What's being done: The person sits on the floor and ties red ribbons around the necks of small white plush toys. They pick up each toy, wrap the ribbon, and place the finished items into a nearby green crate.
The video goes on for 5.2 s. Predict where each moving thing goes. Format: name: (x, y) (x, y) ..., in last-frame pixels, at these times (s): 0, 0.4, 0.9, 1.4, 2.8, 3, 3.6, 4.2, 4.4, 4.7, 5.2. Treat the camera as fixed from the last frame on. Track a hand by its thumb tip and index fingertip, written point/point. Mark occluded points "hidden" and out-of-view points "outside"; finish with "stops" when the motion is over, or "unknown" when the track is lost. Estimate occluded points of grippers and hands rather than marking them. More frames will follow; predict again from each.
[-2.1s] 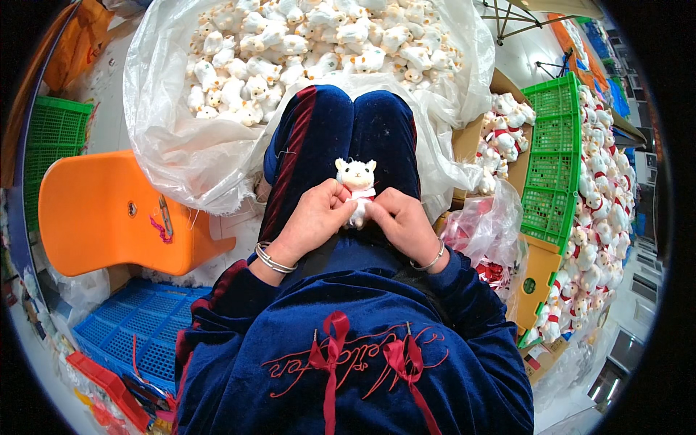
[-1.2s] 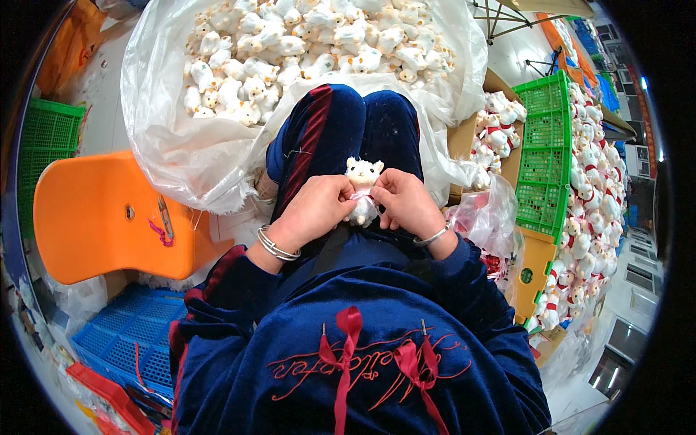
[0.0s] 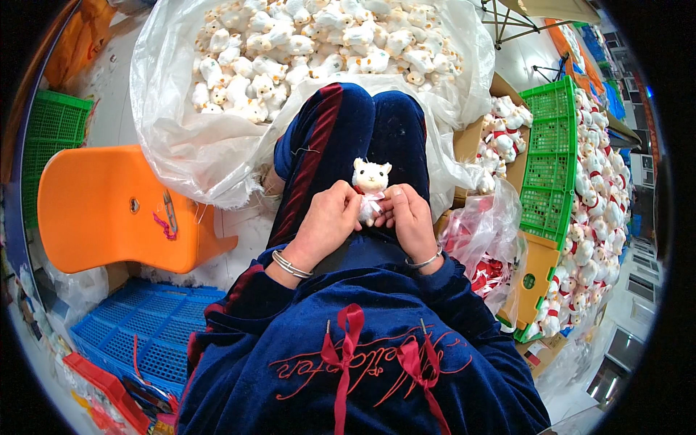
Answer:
white plush lamb with red cape and pink bow: (370, 190) (370, 190) (368, 190) (366, 190) (372, 187) (372, 185) (390, 175) (414, 172) (424, 169) (428, 159) (418, 148)
left hand: (361, 198)/(354, 205) (359, 195)/(354, 203) (354, 192)/(353, 204) (349, 207)/(340, 203) (359, 206)/(350, 188) (361, 211)/(355, 176) (379, 197)/(369, 182) (393, 209)/(385, 171) (405, 206)/(397, 161) (412, 201)/(405, 158) (404, 188)/(397, 159)
right hand: (389, 189)/(383, 199) (379, 191)/(384, 201) (386, 190)/(382, 207) (380, 194)/(379, 204) (382, 192)/(383, 190) (366, 213)/(386, 181) (390, 206)/(406, 169) (407, 213)/(436, 175) (412, 210)/(443, 181) (419, 202)/(447, 174) (421, 191)/(437, 160)

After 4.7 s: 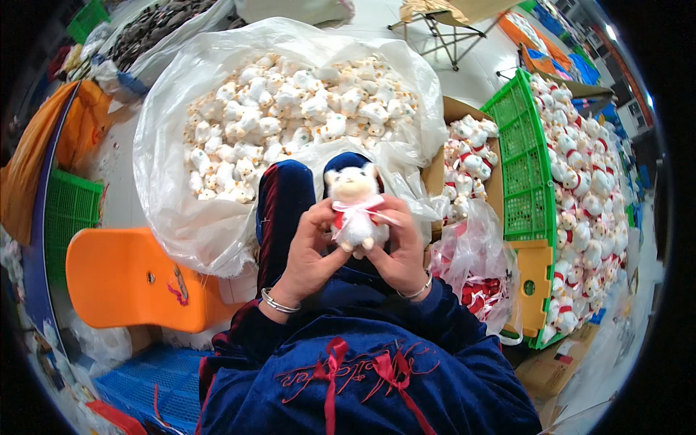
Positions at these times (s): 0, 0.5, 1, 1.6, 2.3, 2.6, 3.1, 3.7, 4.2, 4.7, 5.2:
white plush lamb with red cape and pink bow: (355, 208) (351, 201) (459, 181) hidden hidden hidden hidden hidden hidden hidden hidden
left hand: (352, 246)/(336, 212) (351, 236)/(338, 214) (346, 234)/(351, 217) (283, 212)/(287, 204) (282, 206)/(286, 200) (290, 204)/(294, 197) (293, 202)/(296, 196) (300, 201)/(304, 195) (304, 201)/(310, 194) (277, 175)/(278, 173) (267, 173)/(245, 168)
right hand: (357, 246)/(371, 217) (363, 236)/(364, 207) (452, 205)/(460, 181) (480, 166)/(479, 173) (459, 188)/(460, 175) (462, 237)/(468, 223) (450, 233)/(447, 225) (437, 159)/(458, 154) (455, 181)/(458, 179) (435, 168)/(433, 169) (397, 160)/(396, 161)

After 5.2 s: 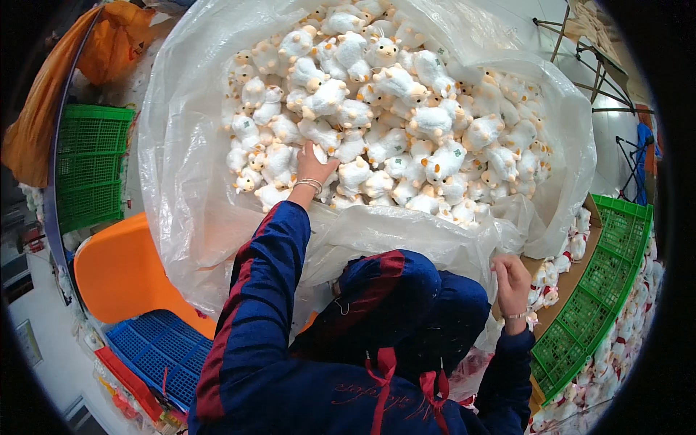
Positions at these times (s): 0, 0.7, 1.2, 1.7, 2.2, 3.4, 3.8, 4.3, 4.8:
white plush lamb with hanging loop: hidden hidden hidden hidden (392, 281) (408, 370) (401, 368) stops
white plush lamb with green mark: hidden (323, 184) (367, 188) (344, 156) (360, 354) (385, 419) stops
white plush lamb: hidden hidden (466, 200) (469, 177) (375, 366) hidden hidden hidden hidden
red cape with pink ribbon ties: hidden hidden hidden hidden hidden (468, 377) (505, 403) (473, 373) (503, 371)
red cape with pale ribbon ties and dark print: hidden hidden hidden hidden hidden hidden (500, 417) (470, 384) (494, 381)
left hand: (335, 161)/(309, 142) (330, 190)/(318, 178) (366, 206)/(356, 179) (357, 171)/(347, 164) (361, 348)/(371, 281) (374, 390)/(394, 372) (366, 374)/(380, 365) (361, 359)/(372, 356) (378, 370)/(390, 356)
right hand: (498, 263)/(496, 262) (438, 169)/(454, 146) (454, 214)/(468, 195) (458, 183)/(471, 168) (395, 403)/(386, 384) (462, 375)/(474, 368) (496, 411)/(496, 408) (473, 378)/(481, 374) (505, 384)/(509, 379)

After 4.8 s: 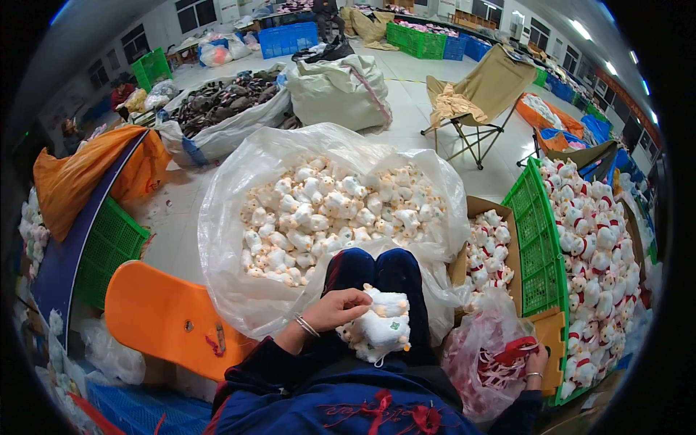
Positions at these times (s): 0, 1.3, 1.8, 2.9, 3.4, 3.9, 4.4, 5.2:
red cape with pink ribbon ties: (517, 349) (383, 338) (342, 287) (374, 286) (392, 287) (352, 245) (361, 257) (366, 283)
red cape with pale ribbon ties and dark print: (512, 356) (378, 361) (350, 355) (364, 359) stops
left hand: (368, 309)/(373, 302) (367, 349)/(374, 342) (330, 297)/(337, 285) (350, 278)/(354, 296) (351, 274)/(366, 256) (343, 246)/(343, 251) (351, 260)/(354, 263) (371, 291)/(371, 287)
right hand: (529, 355)/(529, 350) (397, 356)/(395, 351) (393, 361)/(392, 349) (399, 282)/(395, 300) (395, 282)/(393, 295) (390, 306)/(398, 293) (390, 334)/(378, 299) (387, 307)/(379, 267)

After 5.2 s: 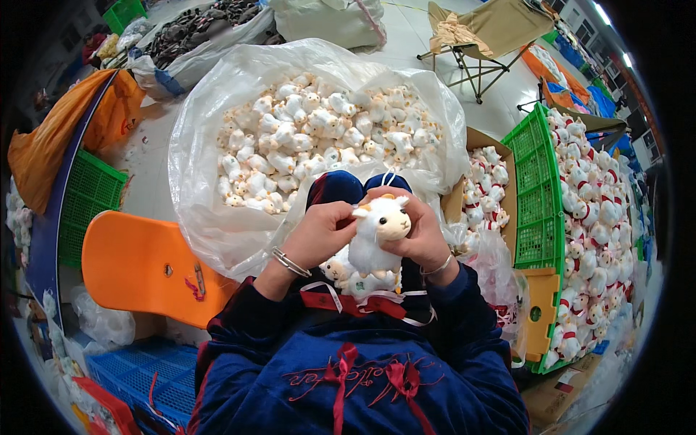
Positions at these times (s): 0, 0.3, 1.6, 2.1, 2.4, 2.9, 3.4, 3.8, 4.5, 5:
white plush lamb with hanging loop: (377, 232) (374, 245) (365, 186) (358, 185) (357, 187) (369, 190) (381, 192) (371, 196) (367, 205) (364, 208)
left hand: (359, 225)/(359, 219) (362, 259)/(376, 228) (373, 189)/(361, 191) (350, 195)/(340, 203) (344, 188)/(341, 193) (367, 186)/(363, 184) (378, 183)/(378, 181) (367, 180)/(370, 177) (360, 178)/(368, 169) (359, 174)/(364, 166)
right hand: (378, 247)/(369, 197) (374, 258)/(360, 208) (382, 186)/(385, 183) (371, 186)/(374, 182) (369, 185)/(368, 179) (380, 181)/(383, 180) (388, 178)/(391, 179) (370, 182)/(376, 181) (365, 189)/(367, 186) (358, 194)/(359, 191)

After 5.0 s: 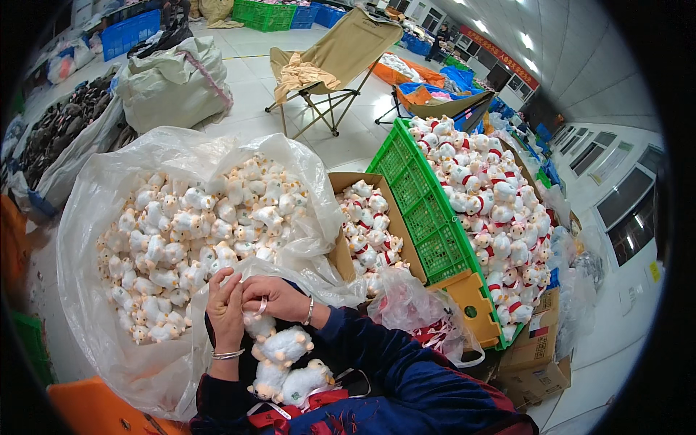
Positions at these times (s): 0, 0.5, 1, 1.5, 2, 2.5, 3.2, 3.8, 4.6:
white plush lamb with hanging loop: (259, 320) (263, 307) stops
left hand: (239, 287)/(241, 276) (257, 301)/(244, 290) (258, 290)/(259, 285) (260, 289)/(261, 285) (263, 289)/(261, 281) (251, 286)/(251, 283) (258, 297)/(257, 288) (253, 306)/(249, 298) (255, 311)/(250, 305)
right hand: (247, 308)/(246, 304) (260, 285)/(255, 283) (260, 273)/(260, 275) (244, 285)/(247, 284) (264, 269)/(266, 279) (269, 299)/(266, 297) (256, 294)/(253, 286) (277, 287)/(284, 285) (279, 271)/(282, 270)

